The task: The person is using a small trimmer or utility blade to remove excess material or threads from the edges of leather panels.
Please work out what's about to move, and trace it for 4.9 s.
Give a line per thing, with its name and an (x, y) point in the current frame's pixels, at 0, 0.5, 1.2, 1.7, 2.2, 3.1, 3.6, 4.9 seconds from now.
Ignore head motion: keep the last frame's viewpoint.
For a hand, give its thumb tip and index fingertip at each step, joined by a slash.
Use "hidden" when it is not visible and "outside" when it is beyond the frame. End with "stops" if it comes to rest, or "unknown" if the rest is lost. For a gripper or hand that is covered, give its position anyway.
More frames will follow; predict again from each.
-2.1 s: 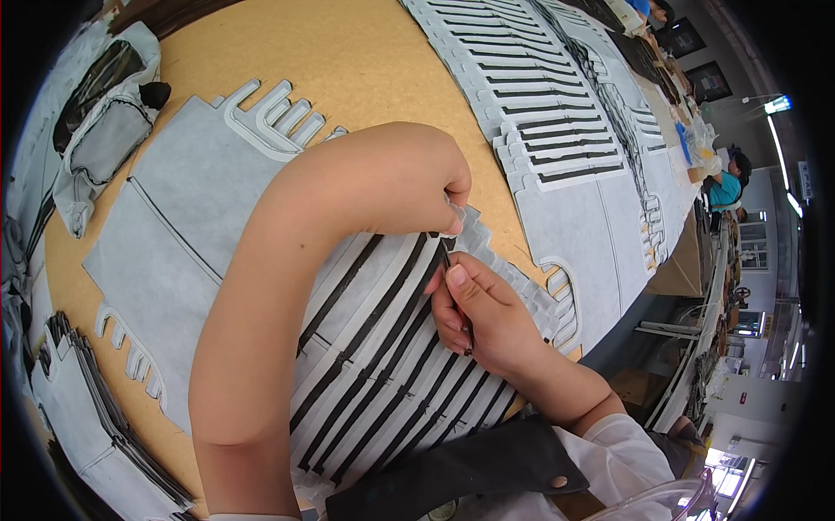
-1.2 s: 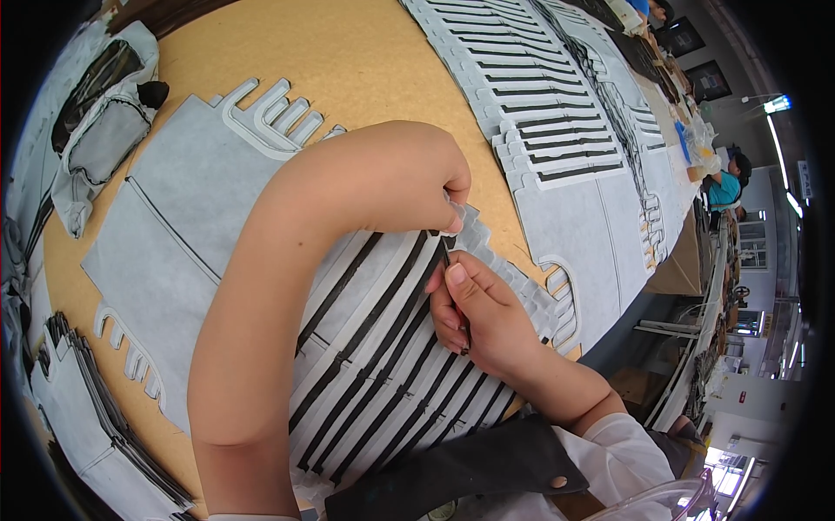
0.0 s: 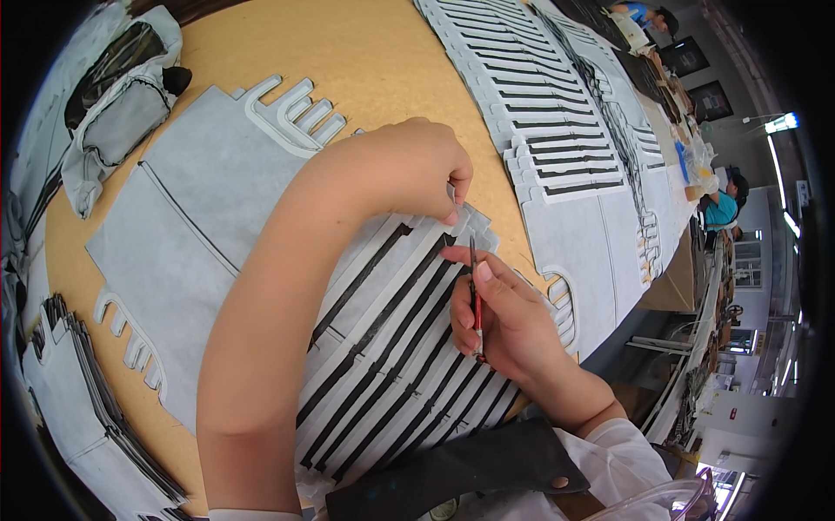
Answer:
small red-handled thread snips: (476, 297) (462, 292) (462, 288) (463, 289) (478, 282) (447, 261) (429, 278) (426, 280)
left hand: (437, 219)/(435, 200) (454, 215)/(441, 199) (455, 216)/(438, 199) (453, 216)/(437, 199) (403, 193)/(412, 172) (399, 204)/(394, 189) (403, 195)/(394, 185) unknown
right hand: (488, 257)/(446, 254) (464, 259)/(431, 281) (464, 255)/(432, 281) (463, 256)/(433, 282) (490, 241)/(444, 238) (445, 219)/(419, 235) (428, 237)/(402, 274) (417, 243)/(403, 276)

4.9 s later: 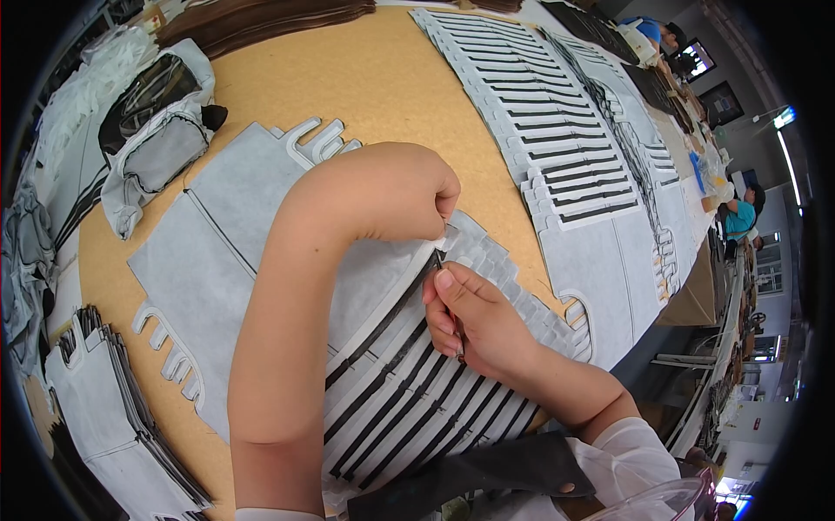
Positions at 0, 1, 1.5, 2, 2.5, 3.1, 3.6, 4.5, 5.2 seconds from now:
small red-handled thread snips: (450, 305) (515, 330) (511, 365) (495, 371) (463, 437) (442, 376) (377, 445) (365, 448) (442, 489)
right hand: (442, 271)/(430, 301) (512, 313)/(494, 326) (498, 347)/(478, 349) (469, 370)/(452, 367) (458, 446)/(447, 427) (449, 386)/(450, 366) (417, 435)/(385, 432) (385, 439)/(377, 439) (444, 496)/(448, 498)

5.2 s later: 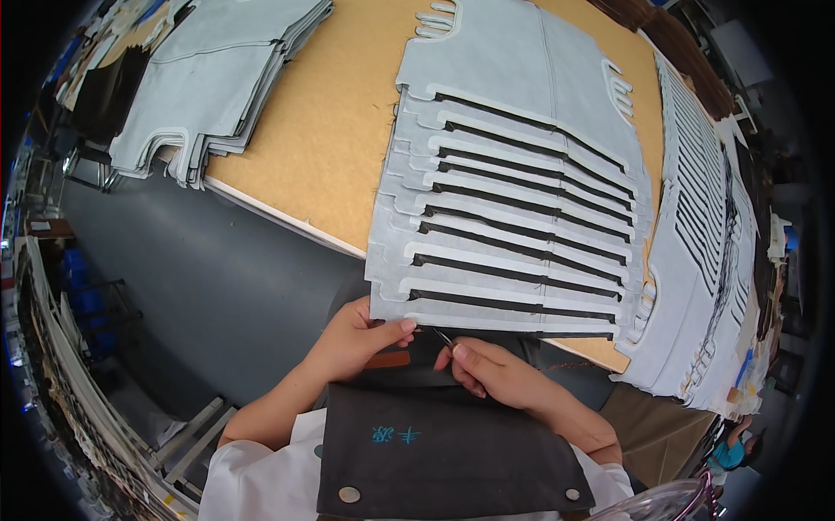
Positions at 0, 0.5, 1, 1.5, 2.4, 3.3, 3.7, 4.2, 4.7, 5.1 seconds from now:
small red-handled thread snips: (453, 346) (446, 359) (440, 352) (439, 347) (435, 345) (436, 349) (483, 338) (448, 327) (444, 323) (442, 321)
left hand: (410, 323)/(416, 314) (415, 340)/(418, 328) (412, 330)/(416, 318) (411, 336)/(420, 318) (411, 336)/(419, 320) (384, 323)/(394, 327) (378, 312)/(386, 296) (408, 294)/(404, 256) stops
right hand: (455, 350)/(439, 369) (438, 346)/(428, 371) (435, 344)/(429, 371) (435, 343)/(430, 370) (434, 346)/(431, 371) (435, 347)/(428, 371) (477, 352)/(454, 355) (446, 317)/(424, 342) stops

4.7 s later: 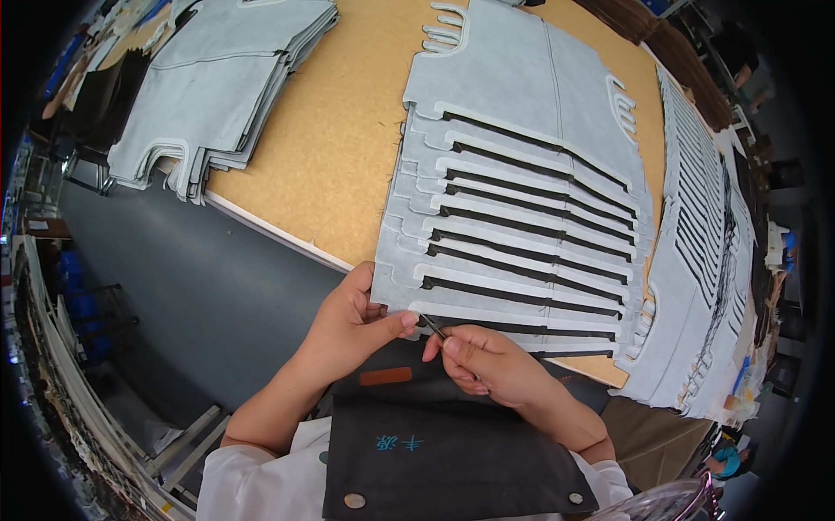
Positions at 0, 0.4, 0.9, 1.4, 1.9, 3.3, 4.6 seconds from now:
small red-handled thread snips: (449, 344) (446, 342) (443, 341) (442, 343) (488, 340) (458, 314) (447, 336)
left hand: (411, 315)/(406, 276) (411, 316)/(406, 278) (409, 315)/(404, 278) (404, 319)/(398, 277) (393, 302)/(386, 253) (416, 283)/(415, 242) (384, 287)/(378, 241)
right hand: (447, 338)/(429, 360) (445, 341)/(431, 362) (443, 340)/(430, 363) (442, 345)/(434, 367) (484, 324)/(462, 350) (453, 302)/(442, 334) (438, 312)/(427, 334)

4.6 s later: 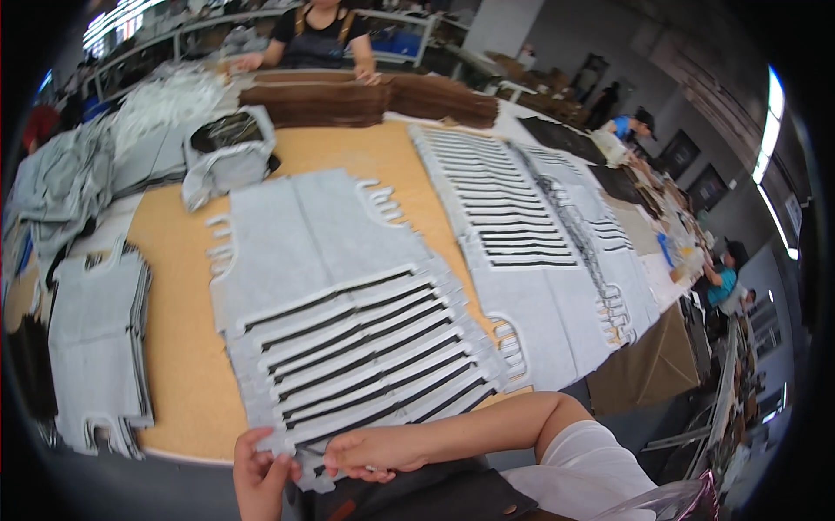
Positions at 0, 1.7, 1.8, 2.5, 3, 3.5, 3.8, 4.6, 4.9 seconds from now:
small red-handled thread snips: (347, 468) (341, 437) (340, 438) (340, 418) (342, 440) (330, 433) stops
left hand: (287, 458)/(266, 429) (291, 424)/(282, 393) (291, 425)/(282, 394) (288, 424)/(263, 408) (294, 426)/(287, 408) stops
right hand: (327, 457)/(335, 473) (327, 428)/(331, 449) (326, 429)/(330, 450) (325, 407)/(316, 421) (328, 431)/(335, 452) stops

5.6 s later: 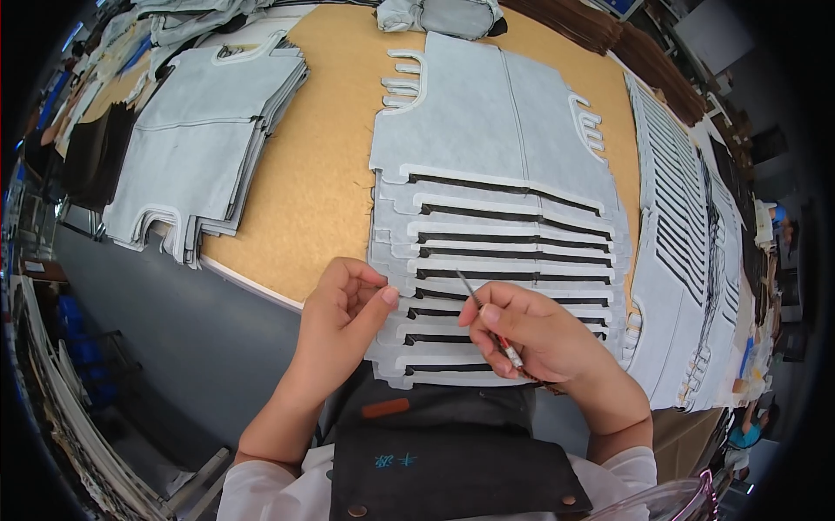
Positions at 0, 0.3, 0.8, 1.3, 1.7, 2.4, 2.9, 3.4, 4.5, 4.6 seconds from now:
small red-handled thread snips: (489, 319) (468, 335) (455, 319) (447, 313) (444, 313) (444, 315) (446, 313) (503, 296) (463, 300) (461, 299)
left hand: (394, 291)/(384, 264) (412, 284)/(404, 244) (412, 290)/(405, 246) (407, 288)/(400, 244) (408, 288)/(399, 243) (406, 286)/(398, 240) (399, 286)/(394, 248) (370, 301)/(358, 264) (414, 264)/(406, 210) (416, 266)/(408, 212)
right hand: (488, 299)/(469, 320) (460, 316)/(448, 345) (451, 304)/(438, 333) (442, 306)/(436, 333) (442, 310)/(437, 335) (438, 312)/(436, 335) (439, 315)/(439, 333) (497, 283)/(476, 290) (457, 277)/(439, 312) (455, 277)/(436, 311)

